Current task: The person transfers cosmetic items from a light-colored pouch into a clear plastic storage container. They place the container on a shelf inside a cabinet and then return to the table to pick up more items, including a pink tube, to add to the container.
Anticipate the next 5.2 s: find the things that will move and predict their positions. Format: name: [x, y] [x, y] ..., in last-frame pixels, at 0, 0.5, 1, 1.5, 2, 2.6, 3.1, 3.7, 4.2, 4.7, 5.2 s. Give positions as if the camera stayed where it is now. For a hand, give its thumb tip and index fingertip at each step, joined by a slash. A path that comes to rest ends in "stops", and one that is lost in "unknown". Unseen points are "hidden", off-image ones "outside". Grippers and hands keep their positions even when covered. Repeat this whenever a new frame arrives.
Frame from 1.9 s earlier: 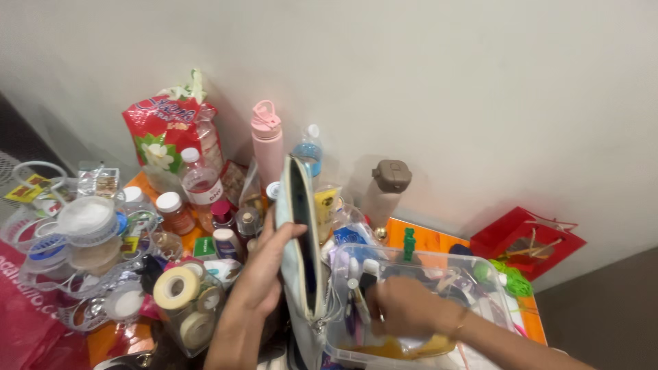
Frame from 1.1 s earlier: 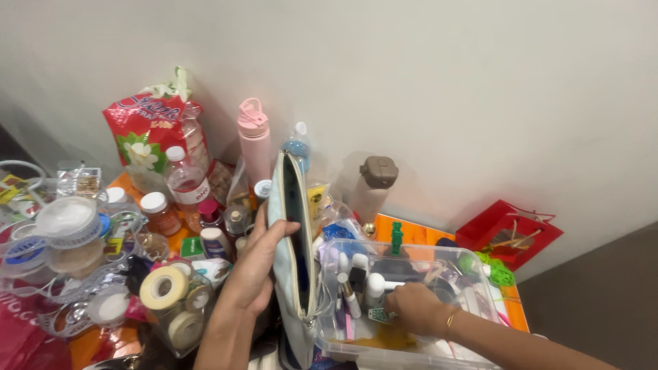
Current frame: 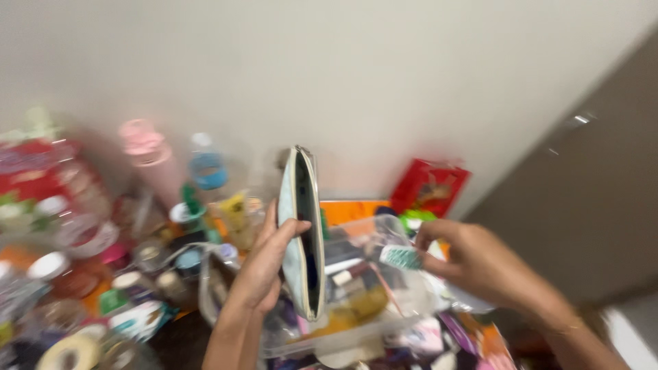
light blue zip pouch: [301, 234] [460, 250] [466, 254] [348, 223] [258, 245] [246, 253] [174, 260] [189, 260] [262, 252] [256, 242] [262, 244]
small green and white tag: [401, 257] outside hidden hidden hidden hidden hidden hidden hidden hidden hidden
amber comb: [350, 310] [350, 310] [350, 310] [350, 310] [350, 310] [350, 310] [350, 310] [350, 310] [355, 311] [362, 335] outside
left hand: [304, 224]/[301, 194] [474, 246]/[475, 207] [486, 249]/[483, 213] [354, 214]/[347, 175] [256, 232]/[250, 192] [243, 241]/[229, 198] [168, 250]/[160, 218] [186, 253]/[170, 212] [262, 244]/[244, 201] [257, 233]/[245, 191] [263, 235]/[254, 194]
right hand: [417, 259]/[414, 245] outside outside [384, 280]/[383, 277] [349, 285]/[354, 286] [350, 295]/[349, 287] [238, 286]/[256, 279] [359, 308]/[351, 298] [371, 311]/[367, 296] [414, 329]/[418, 326] outside/[387, 362]

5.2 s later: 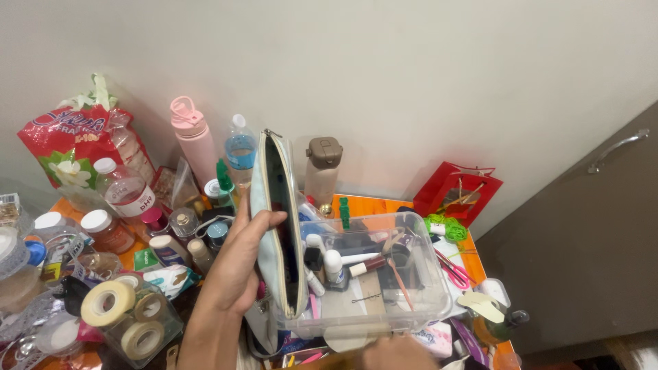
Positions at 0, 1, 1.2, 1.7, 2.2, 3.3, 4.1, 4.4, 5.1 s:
light blue zip pouch: [277, 224] [299, 235] [258, 217] [219, 219] [277, 220] [330, 249] [290, 242] [235, 230] [218, 240]
amber comb: [339, 361] [328, 351] stops
thin peach eyebrow razor: [401, 285] [401, 285] [401, 285] [401, 285] [401, 285] [401, 285] [357, 227] [344, 211] [250, 242]
left hand: [279, 215]/[274, 177] [299, 221]/[277, 188] [255, 205]/[236, 178] [205, 206]/[207, 183] [273, 207]/[260, 178] [329, 237]/[320, 202] [291, 233]/[279, 196] [218, 218]/[214, 180] [206, 233]/[206, 203]
right hand: [373, 364]/[385, 358] [366, 266]/[370, 257] [335, 253]/[331, 244] [293, 238]/[297, 234] [378, 262]/[386, 252] [386, 262]/[390, 249] [382, 268]/[390, 255] [351, 233]/[363, 230] [265, 259]/[261, 229]

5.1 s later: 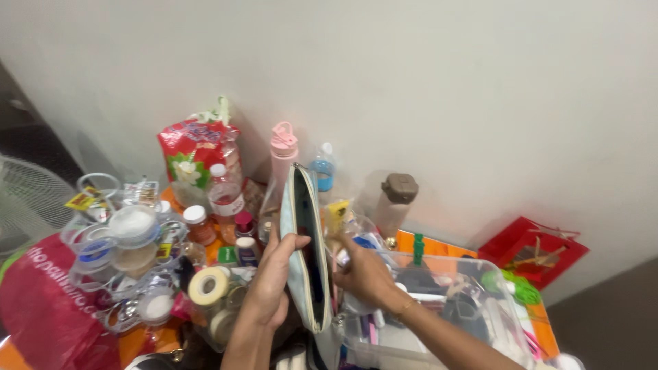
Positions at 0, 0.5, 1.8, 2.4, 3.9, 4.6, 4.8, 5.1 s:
light blue zip pouch: [306, 249] [313, 247] [297, 246] [267, 250] [402, 250] [521, 349] [508, 344] [490, 336]
thin peach eyebrow razor: [334, 257] hidden hidden [325, 292] hidden hidden hidden hidden
left hand: [300, 240]/[300, 214] [308, 238]/[308, 210] [291, 231]/[295, 208] [259, 235]/[270, 224] [404, 244]/[415, 244] [531, 343]/[539, 300] [518, 337]/[523, 295] [500, 330]/[499, 285]
right hand: [335, 276]/[335, 247] [336, 283]/[337, 277] [354, 286]/[341, 281] [342, 280]/[340, 280] [558, 331]/[558, 331] outside outside outside

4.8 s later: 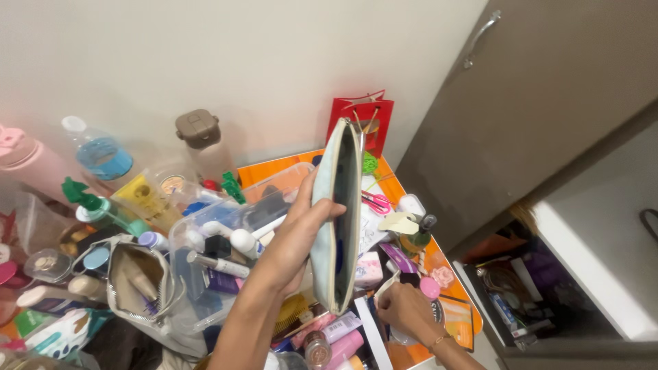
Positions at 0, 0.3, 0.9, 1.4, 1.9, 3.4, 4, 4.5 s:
light blue zip pouch: [336, 218] [321, 219] [294, 247] [245, 256] [213, 249] [142, 276] [141, 292] [133, 305]
dark red lip tint with cream cap: hidden hidden hidden hidden hidden [283, 233] [251, 262] [249, 253]
round white powder puff: [401, 331] [389, 328] [416, 272] [297, 228] hidden hidden hidden hidden
left hand: [336, 208]/[336, 167] [321, 211]/[316, 169] [295, 236]/[291, 206] [250, 260]/[206, 217] [192, 250]/[167, 229] [90, 257]/[154, 237] [86, 272]/[147, 251] [77, 290]/[134, 266]
right hand: [381, 310]/[383, 310] [371, 304]/[374, 305] [402, 227]/[388, 252] [300, 210]/[294, 186] [218, 270]/[201, 240] [293, 251]/[286, 230] [260, 267]/[248, 261] [262, 261]/[257, 245]

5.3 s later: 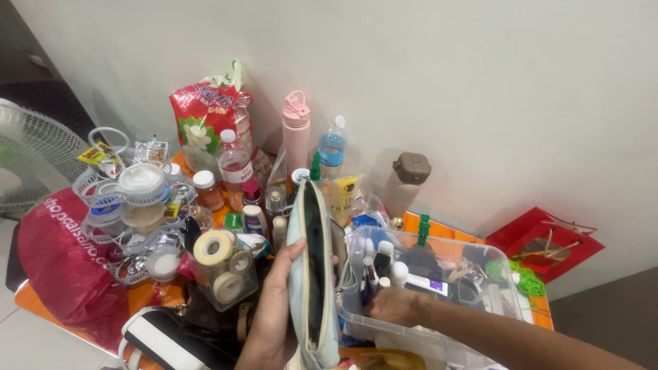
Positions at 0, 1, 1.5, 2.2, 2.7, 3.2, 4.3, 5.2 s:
light blue zip pouch: [313, 275] [360, 276] [370, 279] [376, 294] [395, 266] [384, 259] [397, 296] [348, 265]
round white powder puff: hidden hidden hidden [384, 308] [401, 288] [389, 280] hidden hidden
slim pink cosmetic stick: hidden [427, 240] [390, 287] hidden hidden hidden hidden hidden
left hand: [298, 239]/[336, 255] [345, 263]/[346, 237] [356, 265]/[355, 238] [354, 265]/[359, 235] [371, 242]/[372, 202] [363, 231]/[388, 263] [384, 271]/[397, 274] [359, 272]/[328, 230]
right hand: [380, 318]/[387, 313] [454, 230]/[445, 235] [378, 236]/[399, 262] [382, 260]/[386, 261] [398, 256]/[411, 238] outside [464, 352]/[468, 332] [371, 323]/[368, 302]

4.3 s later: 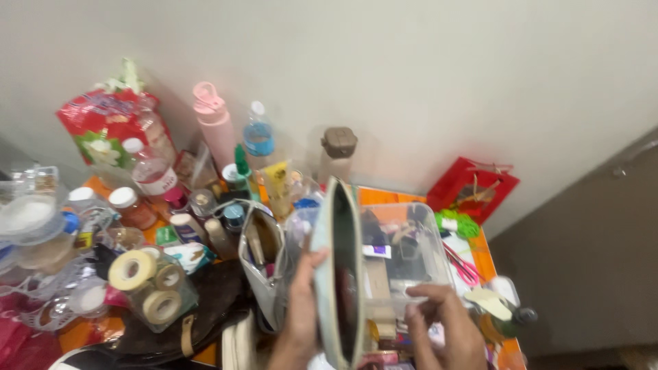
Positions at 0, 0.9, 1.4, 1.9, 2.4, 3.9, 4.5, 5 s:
light blue zip pouch: [338, 272] [283, 255] [258, 263] [261, 262] [268, 252] [368, 262] [342, 293] [353, 261]
left hand: [320, 252]/[337, 251] [292, 260]/[257, 224] [256, 250]/[228, 230] [255, 260]/[231, 232] [271, 249]/[250, 225] [345, 243]/[335, 218] [285, 204]/[311, 204] [302, 210]/[320, 193]
right hand: [408, 309]/[410, 290] [314, 306]/[308, 286] [354, 282]/[357, 283] [332, 276]/[341, 289] [339, 279]/[361, 287] [357, 159]/[346, 159] [317, 185]/[325, 179] [344, 175]/[343, 173]

